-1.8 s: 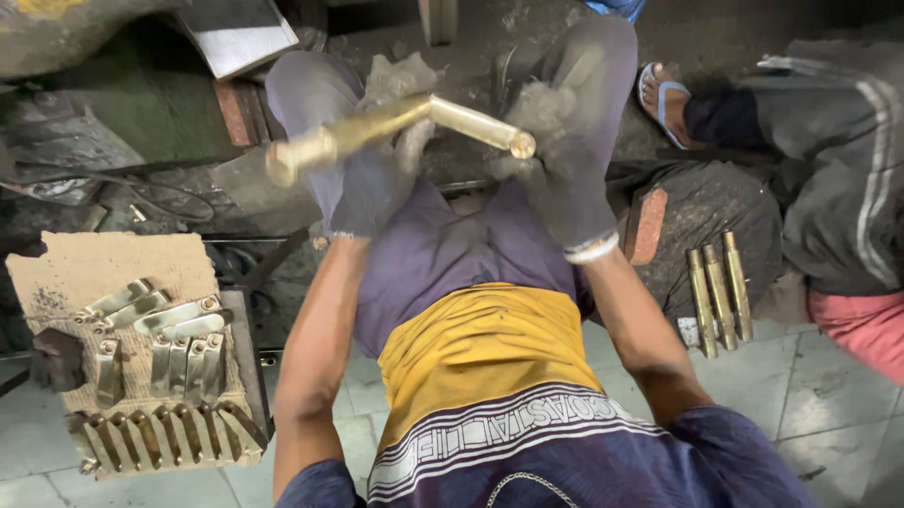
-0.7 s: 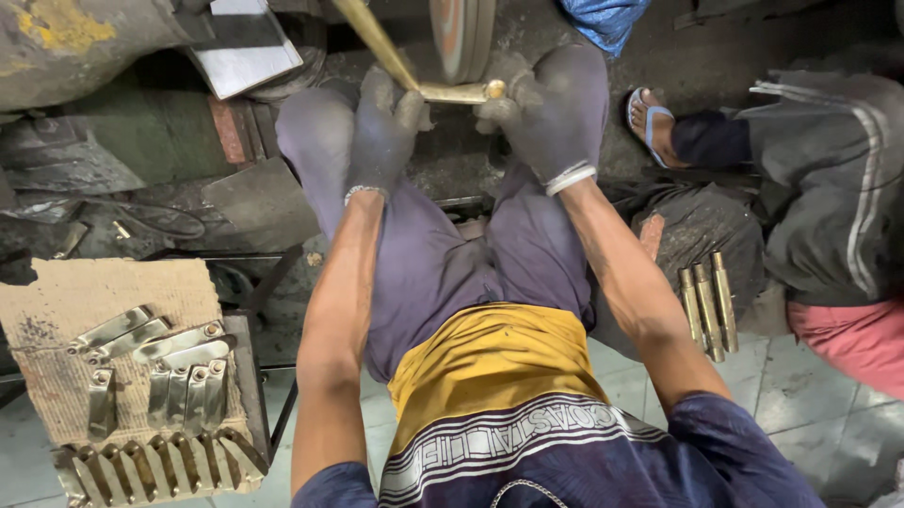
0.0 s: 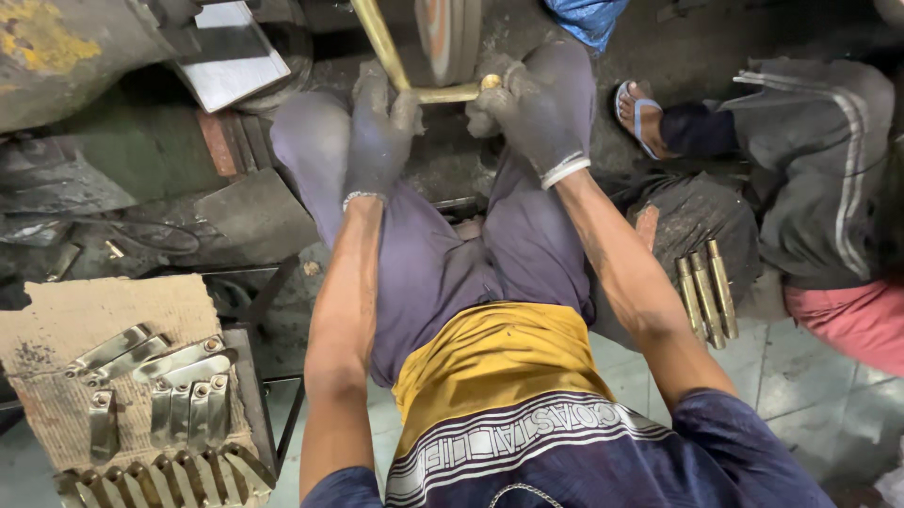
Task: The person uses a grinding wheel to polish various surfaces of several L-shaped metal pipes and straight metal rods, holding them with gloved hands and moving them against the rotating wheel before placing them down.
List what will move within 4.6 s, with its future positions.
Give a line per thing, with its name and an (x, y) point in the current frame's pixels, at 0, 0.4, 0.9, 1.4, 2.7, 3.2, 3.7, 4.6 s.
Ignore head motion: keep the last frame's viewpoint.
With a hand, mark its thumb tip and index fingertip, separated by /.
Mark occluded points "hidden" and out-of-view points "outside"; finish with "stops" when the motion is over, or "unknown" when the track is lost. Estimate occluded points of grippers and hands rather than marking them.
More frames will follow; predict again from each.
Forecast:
L-shaped brass pipe with threaded end: (400, 78) (381, 158) (391, 119) (379, 98) (378, 91) (375, 88) (372, 85) (409, 134)
left hand: (410, 90)/(401, 77) (407, 179)/(389, 151) (407, 149)/(378, 121) (404, 125)/(375, 87) (403, 110)/(379, 74) (398, 108)/(377, 71) (402, 104)/(378, 69) (426, 144)/(418, 127)
right hand: (481, 94)/(489, 95) (483, 161)/(476, 132) (463, 127)/(459, 84) (453, 110)/(455, 73) (465, 100)/(457, 75) (462, 96)/(452, 72) (460, 90)/(446, 90) (506, 130)/(497, 140)

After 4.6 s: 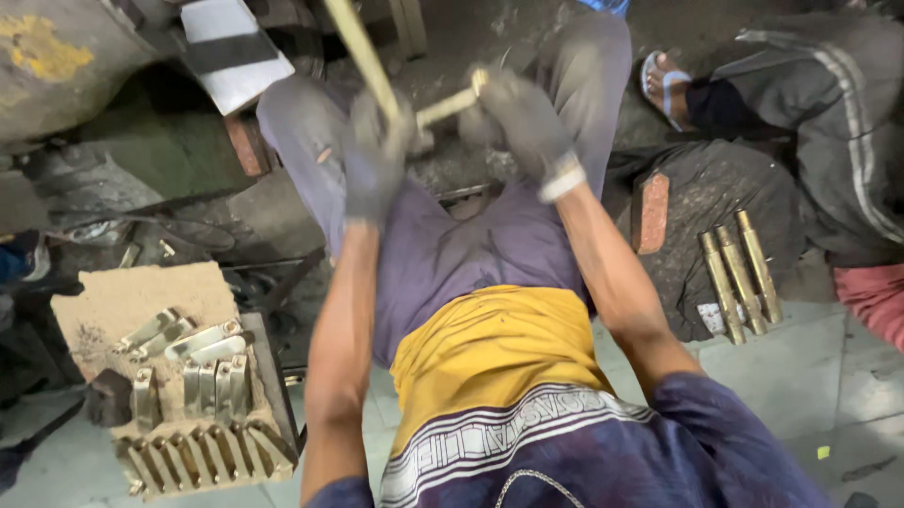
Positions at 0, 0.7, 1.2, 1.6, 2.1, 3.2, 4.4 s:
L-shaped brass pipe with threaded end: (387, 102) (381, 205) (404, 203) (519, 169) (484, 105) (447, 38) (444, 29)
left hand: (404, 111)/(396, 95) (402, 170)/(393, 158) (440, 199)/(434, 176) (440, 200)/(390, 156) (380, 142)/(393, 132) (366, 66)/(380, 69) (365, 67)/(359, 71)
right hand: (483, 91)/(477, 104) (513, 219)/(517, 177) (488, 223)/(496, 175) (496, 189)/(509, 159) (466, 125)/(464, 112) (448, 50)/(444, 40) (451, 39)/(450, 47)

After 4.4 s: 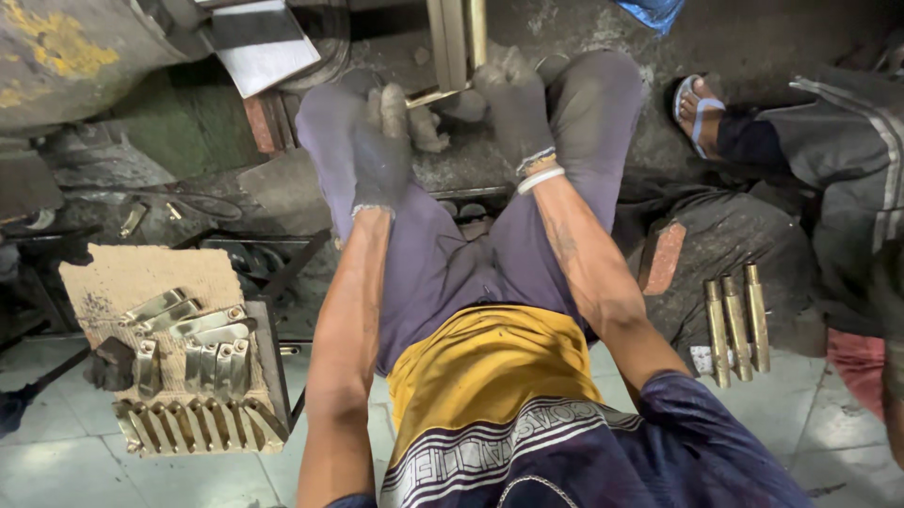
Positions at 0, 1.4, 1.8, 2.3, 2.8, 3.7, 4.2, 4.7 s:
L-shaped brass pipe with threaded end: (477, 59) (547, 220) (519, 139) (488, 75) (480, 61) (478, 47) (474, 44) (469, 68)
left hand: (392, 90)/(385, 88) (419, 193)/(436, 182) (400, 136)/(421, 143) (381, 109)/(407, 120) (372, 103)/(399, 103) (375, 89)/(406, 96) (375, 85)/(405, 102) (366, 92)/(397, 118)
right hand: (484, 70)/(481, 77) (513, 221)/(519, 202) (480, 162)/(496, 153) (458, 108)/(466, 117) (453, 96)/(458, 80) (457, 78)/(450, 63) (452, 75)/(447, 56) (454, 96)/(444, 80)

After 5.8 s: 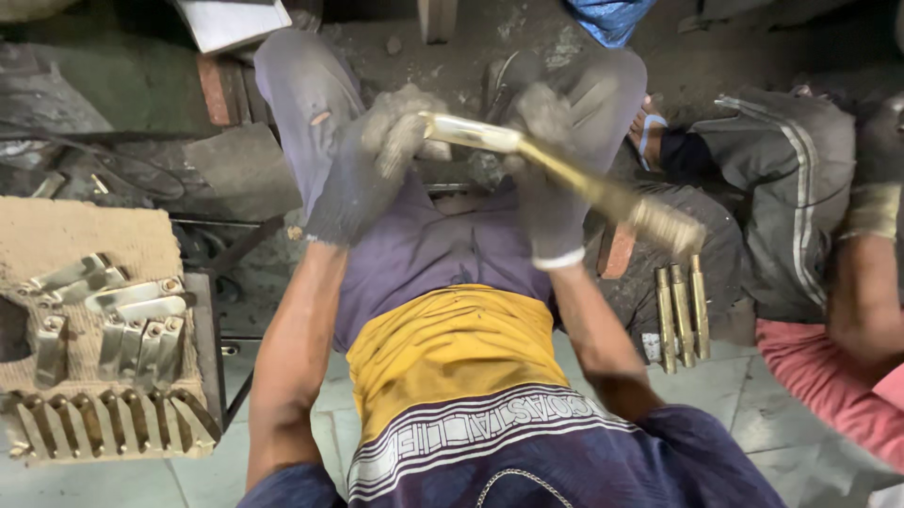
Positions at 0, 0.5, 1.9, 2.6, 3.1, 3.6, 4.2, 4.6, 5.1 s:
L-shaped brass pipe with threaded end: (554, 164) (474, 48) (470, 33) (476, 32) (494, 221) (484, 255) (537, 209) (520, 90) (495, 24)
left hand: (422, 125)/(440, 112) (379, 70)/(387, 62) (378, 51)/(397, 72) (396, 36)/(416, 65) (429, 100)/(442, 114) (495, 127)/(497, 142) (454, 121)/(466, 124) (412, 70)/(427, 89) (385, 37)/(410, 59)
right hand: (511, 158)/(527, 137) (464, 69)/(462, 59) (469, 44)/(462, 29) (478, 50)/(478, 53) (489, 217)/(503, 198) (479, 245)/(493, 232) (511, 198)/(526, 180) (486, 107)/(491, 107) (464, 48)/(470, 56)

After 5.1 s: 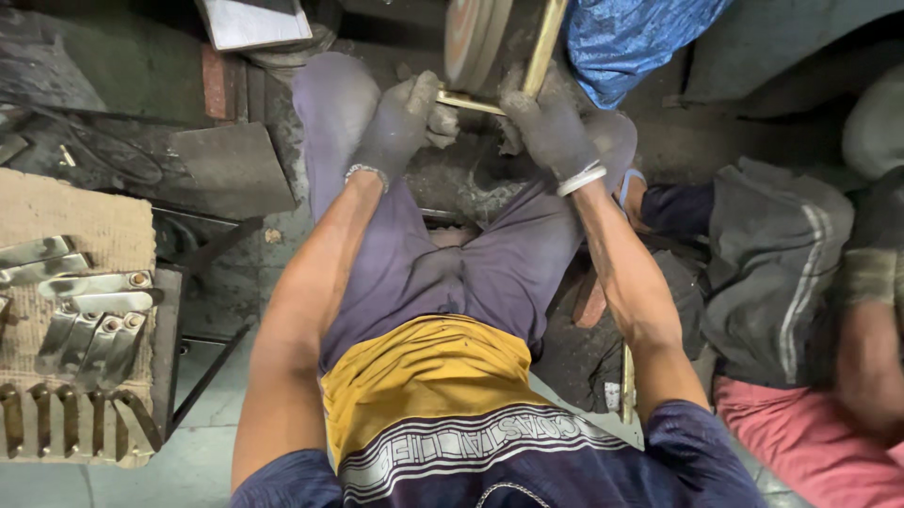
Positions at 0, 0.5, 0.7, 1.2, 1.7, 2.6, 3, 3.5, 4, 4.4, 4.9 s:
L-shaped brass pipe with threaded end: (534, 80) (536, 72) (536, 74) (533, 85) (540, 181) (507, 299) (520, 286) (536, 122) (533, 90) (529, 86) (549, 206)
left hand: (430, 74)/(447, 97) (434, 71)/(450, 97) (435, 70)/(450, 97) (432, 76)/(451, 108) (461, 135)/(465, 159) (521, 178)/(521, 184) (506, 170)/(512, 174) (458, 93)/(463, 111) (450, 75)/(460, 95) (446, 69)/(457, 88) (449, 149)/(464, 142)
right hand: (504, 97)/(508, 105) (509, 90)/(516, 81) (510, 91)/(515, 80) (508, 102)/(505, 109) (519, 189)/(520, 193) (475, 285)/(515, 250) (501, 269)/(528, 243) (508, 140)/(534, 117) (502, 107)/(536, 92) (497, 102)/(528, 89) (515, 199)/(519, 191)

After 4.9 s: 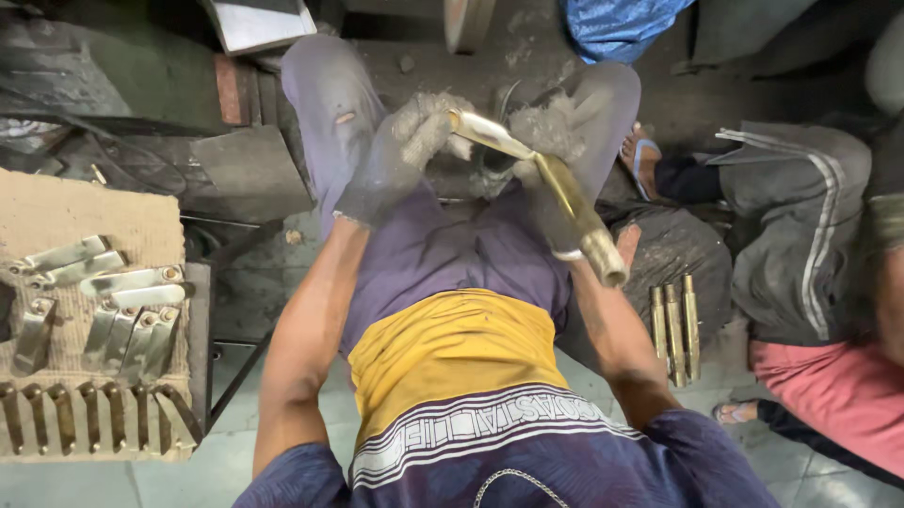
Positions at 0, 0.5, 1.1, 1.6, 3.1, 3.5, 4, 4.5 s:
L-shaped brass pipe with threaded end: (551, 172) (540, 115) (539, 55) (527, 34) (531, 42) (531, 46) (519, 38) (513, 225)
left hand: (441, 122)/(457, 114) (438, 88)/(454, 88) (439, 56)/(445, 67) (434, 53)/(441, 71) (435, 60)/(443, 63) (429, 70)/(436, 67) (434, 55)/(445, 80) (488, 114)/(495, 124)
right hand: (515, 169)/(520, 160) (517, 123)/(523, 117) (510, 74)/(507, 79) (505, 42)/(502, 30) (511, 46)/(510, 33) (508, 52)/(507, 43) (501, 46)/(496, 45) (503, 230)/(513, 198)

